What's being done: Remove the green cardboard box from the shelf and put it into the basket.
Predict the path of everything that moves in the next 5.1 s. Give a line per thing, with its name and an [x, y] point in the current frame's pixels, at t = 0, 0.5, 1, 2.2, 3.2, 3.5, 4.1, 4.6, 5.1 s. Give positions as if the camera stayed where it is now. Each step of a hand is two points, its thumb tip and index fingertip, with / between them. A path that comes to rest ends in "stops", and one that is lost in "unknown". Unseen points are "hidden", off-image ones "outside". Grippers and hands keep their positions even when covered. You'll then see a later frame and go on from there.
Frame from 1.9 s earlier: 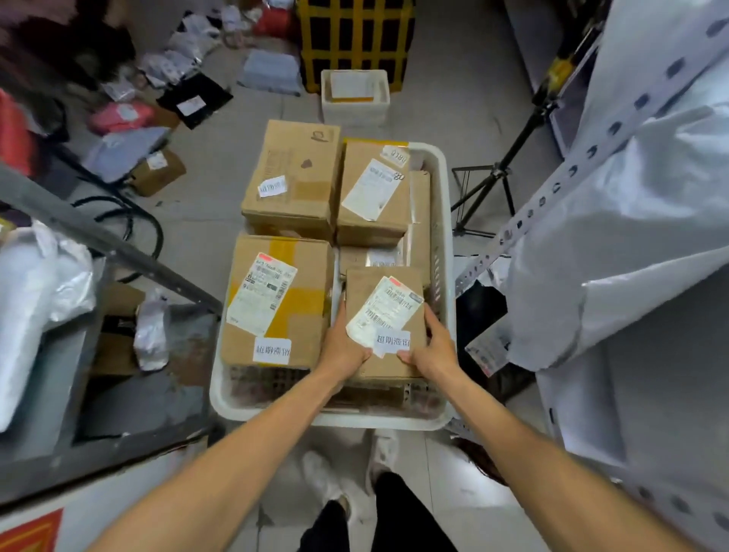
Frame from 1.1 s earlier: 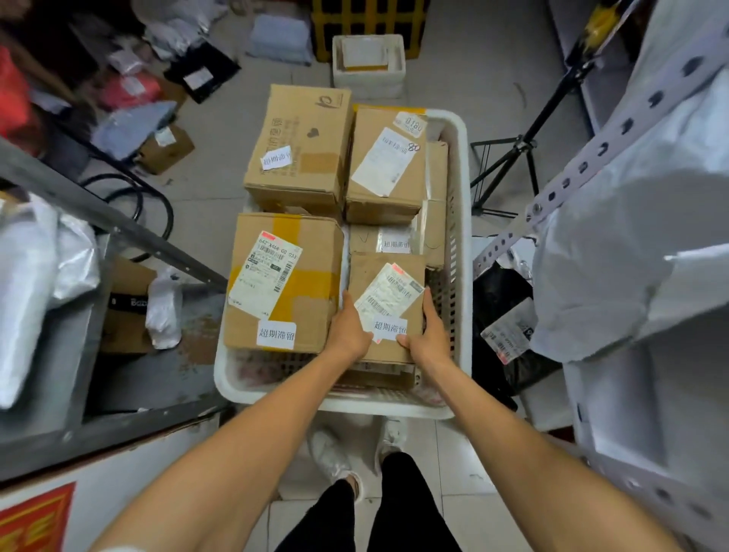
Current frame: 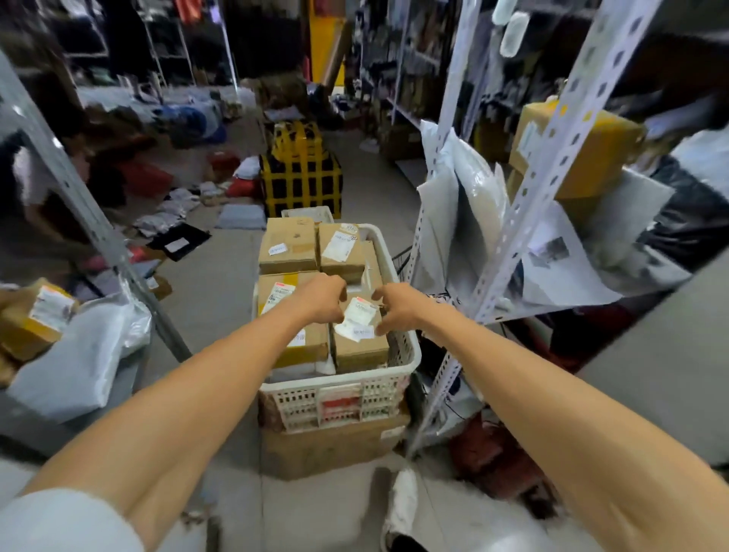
left hand: [342, 318]/[343, 297] [508, 338]/[515, 321] outside unknown
right hand: [376, 332]/[375, 294] [556, 379]/[563, 353] outside unknown

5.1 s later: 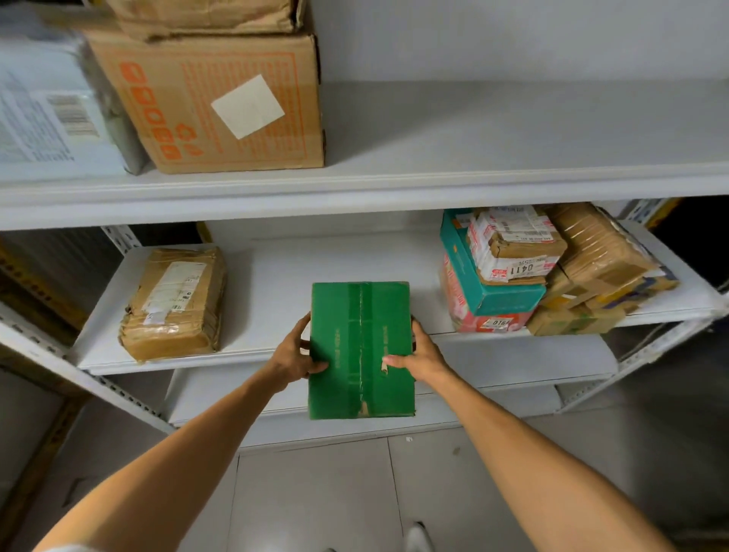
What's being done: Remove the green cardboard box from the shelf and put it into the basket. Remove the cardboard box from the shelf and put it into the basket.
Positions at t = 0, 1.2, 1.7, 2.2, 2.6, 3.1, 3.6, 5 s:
green cardboard box: [361, 349] outside hidden hidden hidden hidden hidden hidden
left hand: [322, 369]/[315, 316] outside unknown
right hand: [384, 363]/[403, 322] outside unknown

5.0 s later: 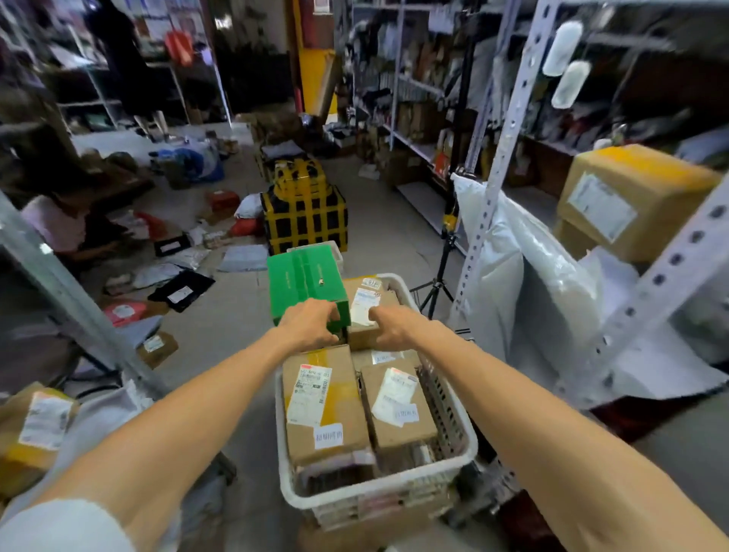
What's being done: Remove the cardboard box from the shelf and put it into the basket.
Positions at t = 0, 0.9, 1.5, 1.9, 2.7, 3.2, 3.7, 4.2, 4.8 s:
left hand: [339, 339]/[337, 317] outside unknown
right hand: [371, 339]/[371, 321] outside unknown

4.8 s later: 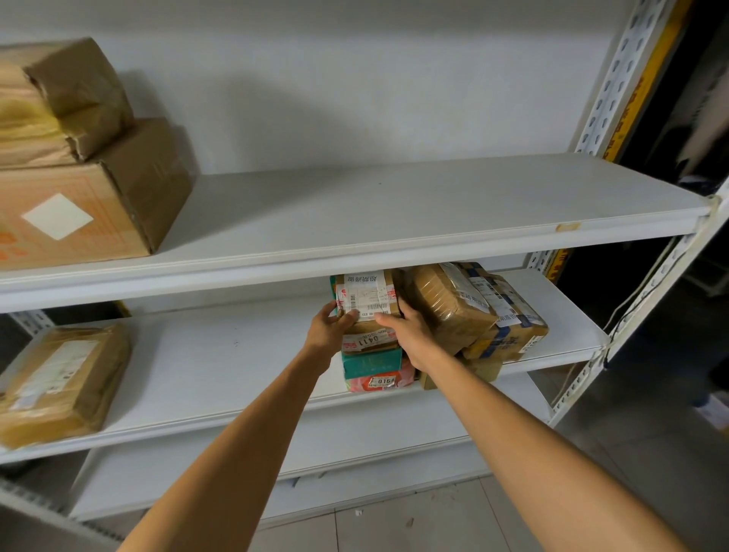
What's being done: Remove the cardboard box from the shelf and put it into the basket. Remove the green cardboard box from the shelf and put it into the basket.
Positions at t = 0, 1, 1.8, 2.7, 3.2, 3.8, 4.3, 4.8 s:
small cardboard box with pink-and-white tape: [368, 308] [412, 371] outside hidden hidden hidden hidden hidden
left hand: [356, 312]/[349, 303] [395, 384]/[389, 359] outside unknown
right hand: [371, 314]/[379, 295] [420, 404]/[446, 354] outside unknown

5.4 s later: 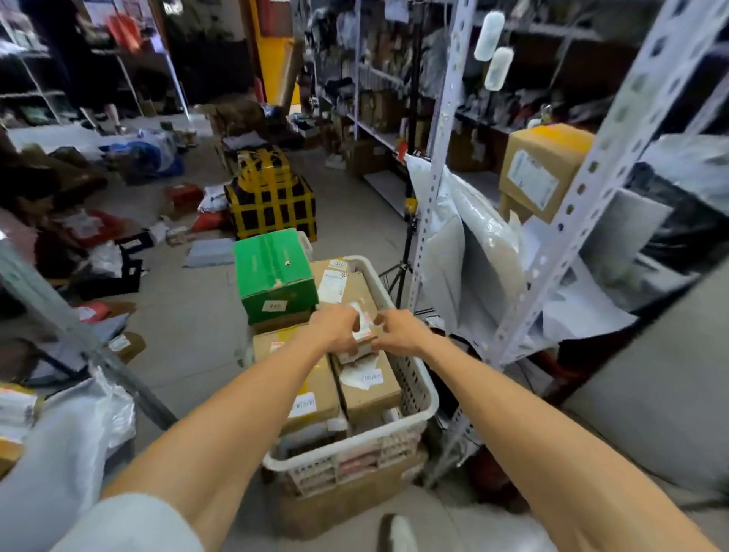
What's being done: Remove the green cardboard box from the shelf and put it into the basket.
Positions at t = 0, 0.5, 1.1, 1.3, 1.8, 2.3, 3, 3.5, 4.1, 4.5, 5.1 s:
left hand: [357, 349]/[357, 327] [605, 415]/[612, 395] unknown
right hand: [367, 346]/[373, 328] [639, 437]/[654, 411] unknown

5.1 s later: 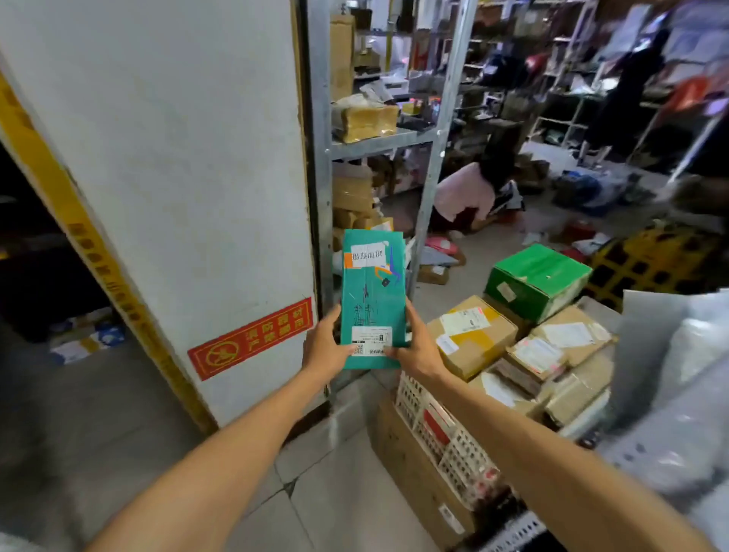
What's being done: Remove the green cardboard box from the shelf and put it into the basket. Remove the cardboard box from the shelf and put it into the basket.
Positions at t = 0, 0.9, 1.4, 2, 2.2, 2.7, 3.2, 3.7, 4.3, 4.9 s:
teal-green cardboard box: [372, 299] [467, 281] [473, 293] [474, 294] [470, 291] [469, 291] [467, 283] [467, 283] hidden hidden
left hand: [355, 348]/[340, 301] [441, 308]/[454, 281] [447, 307]/[463, 296] [449, 309]/[463, 295] [449, 305]/[462, 296] [450, 309]/[460, 301] [456, 301]/[469, 296] [495, 349]/[519, 353] outside unknown
right hand: [389, 352]/[400, 301] [455, 321]/[481, 296] [459, 323]/[484, 313] [461, 325]/[487, 315] [458, 321]/[484, 311] [457, 321]/[483, 309] [473, 314]/[484, 314] [497, 372]/[523, 380] outside outside

